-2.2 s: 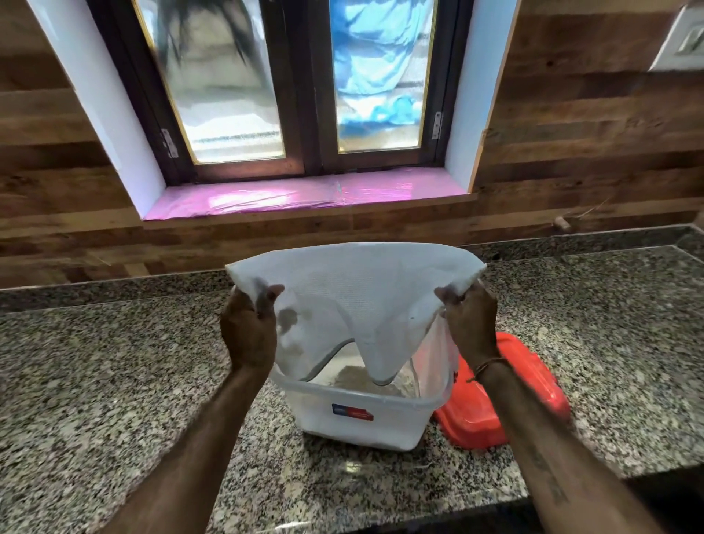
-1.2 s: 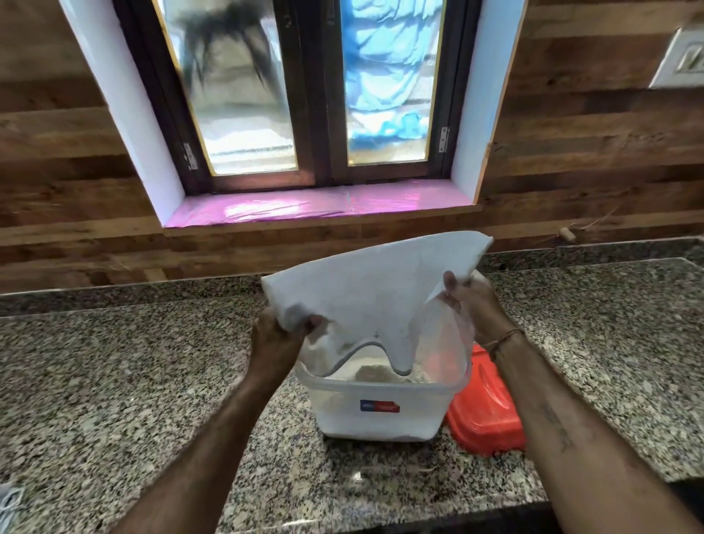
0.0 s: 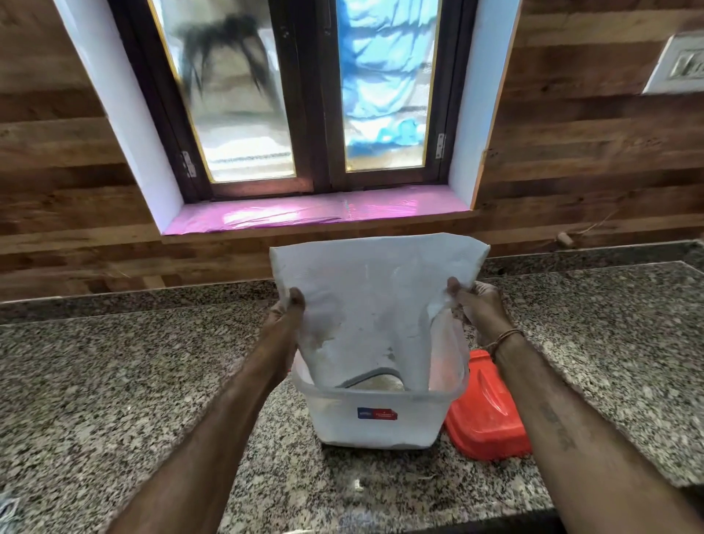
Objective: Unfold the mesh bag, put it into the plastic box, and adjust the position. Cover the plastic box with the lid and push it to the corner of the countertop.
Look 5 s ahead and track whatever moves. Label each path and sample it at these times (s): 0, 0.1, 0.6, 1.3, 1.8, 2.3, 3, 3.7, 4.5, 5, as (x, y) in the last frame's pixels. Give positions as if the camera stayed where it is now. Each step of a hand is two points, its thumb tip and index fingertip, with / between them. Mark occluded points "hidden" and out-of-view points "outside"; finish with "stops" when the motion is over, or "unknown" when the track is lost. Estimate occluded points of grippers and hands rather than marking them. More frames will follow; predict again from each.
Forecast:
white mesh bag: (376, 303) (380, 306) (384, 309) (372, 298) (370, 290) (361, 263) (218, 319) (206, 411) (168, 409) (168, 409)
left hand: (300, 289)/(317, 294) (326, 295)/(327, 298) (343, 309)/(328, 301) (302, 305)/(294, 306) (302, 300)/(299, 294) (293, 270)/(289, 269) (123, 332)/(120, 331) (107, 433)/(82, 425) (377, 306)/(351, 281) (479, 332)/(443, 291)
right hand: (448, 282)/(449, 290) (446, 288)/(445, 293) (439, 293)/(441, 297) (438, 296)/(441, 292) (431, 312)/(437, 306) (427, 254)/(424, 250) (245, 287)/(254, 302) (249, 393)/(268, 373) (442, 285)/(458, 273) (528, 391)/(563, 380)

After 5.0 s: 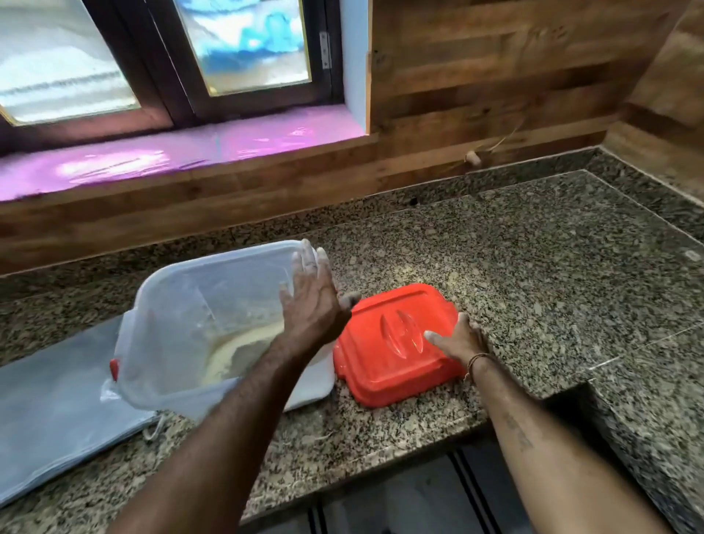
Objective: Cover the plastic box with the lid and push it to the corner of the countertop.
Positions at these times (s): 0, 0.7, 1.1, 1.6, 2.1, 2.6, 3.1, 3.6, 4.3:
clear plastic box: (220, 336) (220, 336) (220, 336) (220, 336) (220, 336) (220, 336) (228, 413) (237, 278) (232, 259)
red plastic lid: (401, 344) (405, 337) (376, 247) (222, 303) (217, 329) (211, 335) (213, 322) (213, 209) (212, 200)
left hand: (357, 289)/(318, 245) (349, 278)/(303, 240) (284, 203)/(271, 209) (125, 293)/(110, 302) (127, 315)/(81, 316) (116, 328)/(102, 335) (126, 328)/(130, 338) (161, 213)/(156, 229) (139, 240)/(141, 255)
right hand: (424, 332)/(461, 314) (447, 319)/(462, 312) (444, 247)/(448, 233) (262, 276)/(298, 278) (263, 315)/(309, 302) (283, 304)/(311, 297) (272, 294)/(295, 304) (262, 187)/(279, 205) (251, 219)/(284, 217)

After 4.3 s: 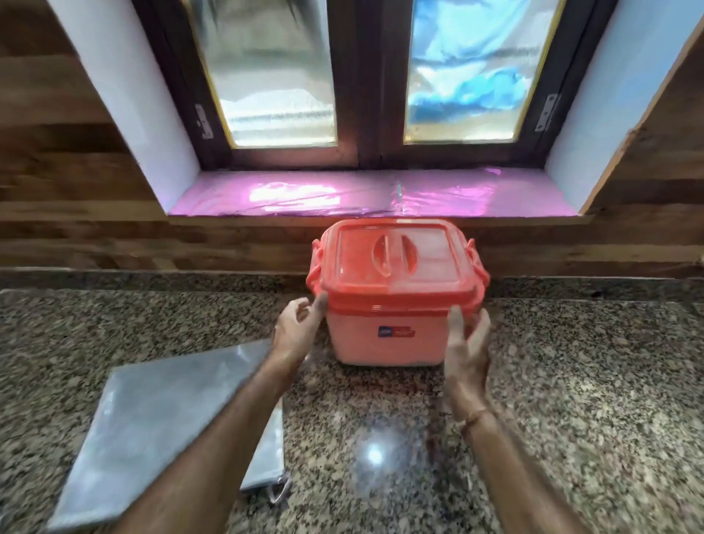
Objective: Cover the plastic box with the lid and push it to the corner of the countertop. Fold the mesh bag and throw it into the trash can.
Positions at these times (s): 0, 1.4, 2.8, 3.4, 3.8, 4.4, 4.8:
white mesh bag: (165, 424) (241, 461) (258, 498) (243, 480) (220, 498) outside outside
left hand: (329, 294)/(316, 302) (168, 428)/(160, 435) (194, 501)/(192, 431) (188, 456)/(198, 477) (152, 524)/(149, 532) outside unknown
right hand: (453, 304)/(478, 302) (280, 469)/(285, 464) (321, 522)/(317, 531) (249, 486)/(243, 491) (258, 479)/(251, 500) outside outside

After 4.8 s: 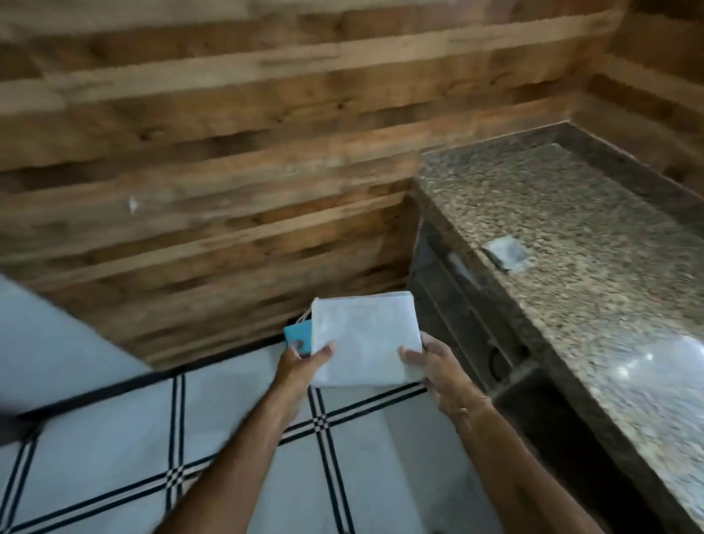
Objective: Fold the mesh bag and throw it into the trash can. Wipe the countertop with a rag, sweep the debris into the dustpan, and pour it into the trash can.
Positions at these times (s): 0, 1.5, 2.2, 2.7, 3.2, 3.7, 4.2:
white mesh bag: (366, 339) (286, 331) (315, 337) (315, 337) hidden hidden hidden
blue dustpan: (298, 336) (360, 363) (377, 384) (426, 398) (497, 452) (521, 510) (518, 520)
small grey rag: (507, 253) (507, 253) (507, 253) (507, 253) (507, 253) (518, 250) (617, 332)
left hand: (334, 348)/(322, 345) (274, 338)/(274, 343) (309, 340)/(299, 339) (380, 317)/(374, 303) (516, 331)/(507, 311) (530, 261)/(511, 245) (623, 336)/(622, 339)
right hand: (399, 353)/(396, 345) (340, 362)/(340, 367) (361, 376)/(360, 382) (412, 401)/(409, 404) (504, 474)/(499, 476) (537, 490)/(521, 493) (530, 477)/(516, 473)

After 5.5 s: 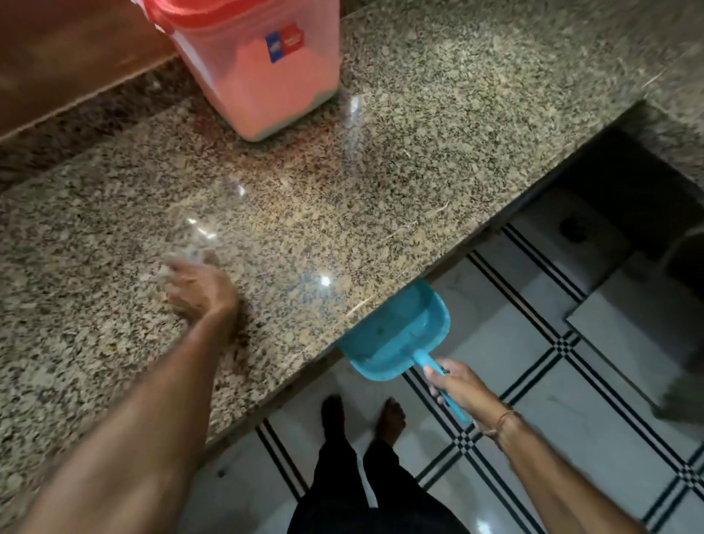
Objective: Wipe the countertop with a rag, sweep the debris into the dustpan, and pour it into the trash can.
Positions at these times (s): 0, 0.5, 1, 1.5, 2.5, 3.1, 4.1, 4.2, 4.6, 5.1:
blue dustpan: (398, 334) (417, 318) (435, 303) (456, 287) (497, 254) (469, 284) (431, 324) (434, 320) (435, 322) (427, 327)
small grey rag: (185, 264) (219, 183) (303, 157) (401, 155) (509, 133) (441, 221) (375, 253) (337, 258) (357, 289) (288, 343)
left hand: (203, 254)/(172, 266) (221, 180)/(206, 188) (310, 154)/(301, 154) (413, 146)/(406, 157) (517, 127)/(507, 131) (453, 221)/(434, 236) (371, 235)/(368, 252) (339, 234)/(333, 251) (347, 285)/(346, 288) (293, 335)/(279, 340)
right hand: (425, 367)/(419, 367) (432, 358)/(425, 363) (442, 341)/(435, 346) (464, 326)/(457, 332) (521, 288)/(520, 302) (489, 325)/(481, 329) (459, 369)/(452, 376) (464, 365)/(463, 374) (476, 355)/(479, 367) (470, 357)/(469, 367)

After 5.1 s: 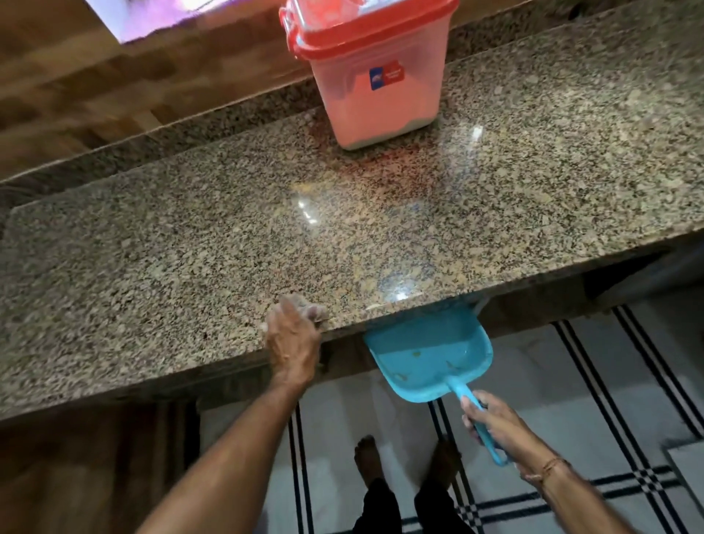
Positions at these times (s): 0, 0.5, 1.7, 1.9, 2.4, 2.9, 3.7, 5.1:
blue dustpan: (431, 355) (440, 363) (424, 356) (425, 355) (425, 347) (426, 352) (415, 353) outside
small grey rag: (301, 312) (403, 294) (427, 301) (426, 299) (404, 293) (424, 284) (400, 292) outside
left hand: (307, 307)/(297, 307) (400, 304)/(389, 286) (426, 305)/(425, 280) (425, 296)/(415, 290) (405, 296)/(395, 295) (425, 274)/(412, 277) (405, 292)/(402, 293) outside
right hand: (460, 399)/(459, 410) (464, 408)/(464, 419) (442, 387)/(442, 396) (444, 390)/(443, 399) (438, 379)/(437, 387) (436, 385)/(432, 391) (433, 390)/(432, 397) outside

